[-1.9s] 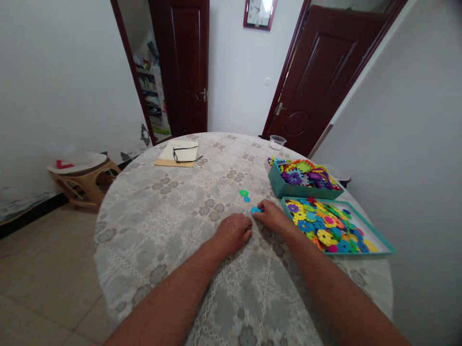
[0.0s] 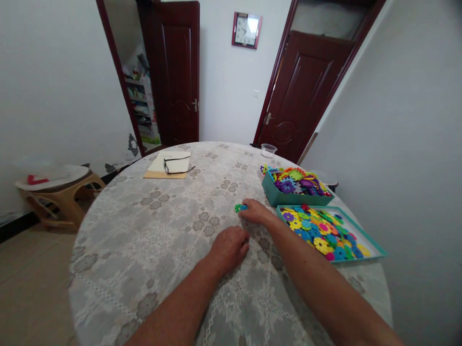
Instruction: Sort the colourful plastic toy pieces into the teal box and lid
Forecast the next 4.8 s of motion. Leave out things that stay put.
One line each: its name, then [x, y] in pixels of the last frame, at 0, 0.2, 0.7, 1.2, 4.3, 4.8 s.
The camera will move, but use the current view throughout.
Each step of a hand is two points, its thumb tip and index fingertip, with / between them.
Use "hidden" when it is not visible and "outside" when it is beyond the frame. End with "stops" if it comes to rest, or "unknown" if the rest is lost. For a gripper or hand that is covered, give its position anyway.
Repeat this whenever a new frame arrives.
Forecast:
blue plastic flower disc: [243, 207] [263, 209] hidden hidden hidden hidden
green plastic flower disc: [238, 208] [255, 209] hidden hidden hidden hidden
deep teal box: [297, 190] [297, 190] [297, 190] [297, 190] [289, 196] [295, 201]
heap of colourful square toy pieces: [297, 182] [297, 182] [297, 182] [297, 182] [288, 185] [292, 191]
left hand: [246, 247]/[246, 244] [246, 247]/[247, 245] [246, 246]/[247, 244] [248, 235]/[247, 232] [261, 211]/[260, 206] [260, 212]/[259, 211]
right hand: [242, 213]/[243, 212] [258, 213]/[261, 214] [294, 219]/[293, 219] [253, 265]/[252, 266] [322, 205]/[335, 197] [330, 203]/[329, 207]

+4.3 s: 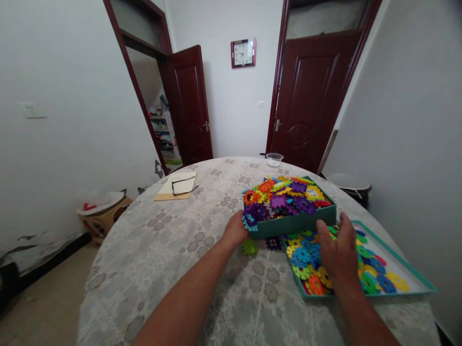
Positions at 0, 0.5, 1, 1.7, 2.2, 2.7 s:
deep teal box: [289, 211] [295, 217] [292, 214] [272, 210] [263, 207] [253, 204]
heap of colourful square toy pieces: [285, 199] [289, 206] [285, 203] [259, 204] [244, 209] [223, 222]
left hand: [255, 230]/[255, 225] [252, 232]/[251, 230] [226, 224]/[220, 213] [232, 234]/[217, 210] [230, 233]/[216, 213] [219, 229]/[202, 212]
right hand: [319, 223]/[340, 212] [330, 220]/[337, 223] [323, 212]/[335, 214] [295, 199]/[317, 192] [272, 193]/[292, 180] [248, 196]/[266, 173]

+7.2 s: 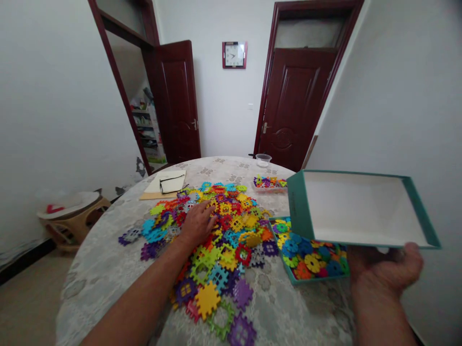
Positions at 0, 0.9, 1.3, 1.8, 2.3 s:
deep teal box: hidden [215, 236] [224, 241] [313, 177] [323, 190]
left hand: [216, 216]/[217, 209] [169, 258]/[166, 241] [174, 259]/[170, 235] outside outside/[304, 345]

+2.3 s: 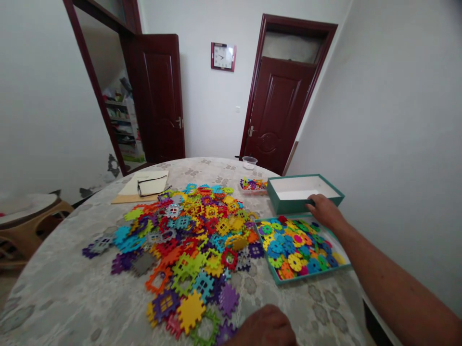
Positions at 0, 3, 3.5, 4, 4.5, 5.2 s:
deep teal box: [304, 193] [278, 201] stops
clear rectangular plastic tray: [254, 185] [191, 227] [219, 195] [249, 174] [248, 143] [278, 181]
right hand: [307, 204]/[308, 202] [211, 252]/[188, 248] [213, 230]/[213, 229] [239, 204]/[242, 200] [249, 166]/[247, 163] [255, 185]/[256, 185]

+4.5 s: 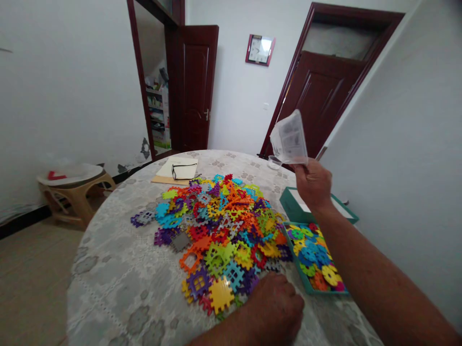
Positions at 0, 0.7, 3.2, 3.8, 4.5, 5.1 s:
clear rectangular plastic tray: [289, 140] [307, 185] hidden hidden hidden hidden
left hand: [299, 316]/[291, 312] [301, 316]/[290, 307] [294, 309]/[292, 301] [257, 226]/[260, 213] [231, 225]/[226, 221] [238, 279]/[247, 254]
right hand: [296, 164]/[292, 161] [285, 186]/[285, 185] [287, 242]/[279, 235] [264, 254]/[257, 246] [262, 249]/[259, 236] [316, 243]/[308, 229]

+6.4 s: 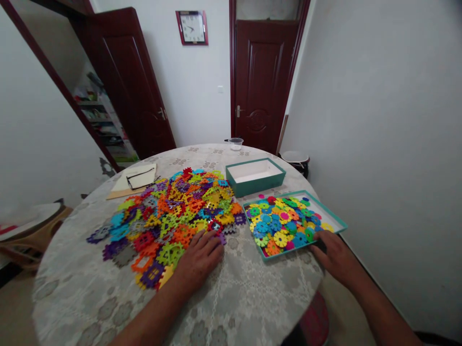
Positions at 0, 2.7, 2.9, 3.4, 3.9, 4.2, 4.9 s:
shallow teal lid: [291, 223] [212, 158] [207, 155] [200, 130] [212, 114] [228, 126] [302, 154]
heap of colourful square toy pieces: [175, 219] [163, 232] stops
left hand: [219, 255]/[226, 249] [188, 208]/[180, 194] [188, 209]/[180, 196] [175, 209]/[169, 197] [177, 208]/[173, 197] [185, 209]/[184, 199] [209, 218]/[215, 214]
right hand: [312, 246]/[314, 243] [225, 149]/[226, 151] [220, 145]/[221, 147] [215, 135]/[216, 134] [239, 138]/[239, 135] [251, 151]/[250, 148] [322, 187]/[331, 189]

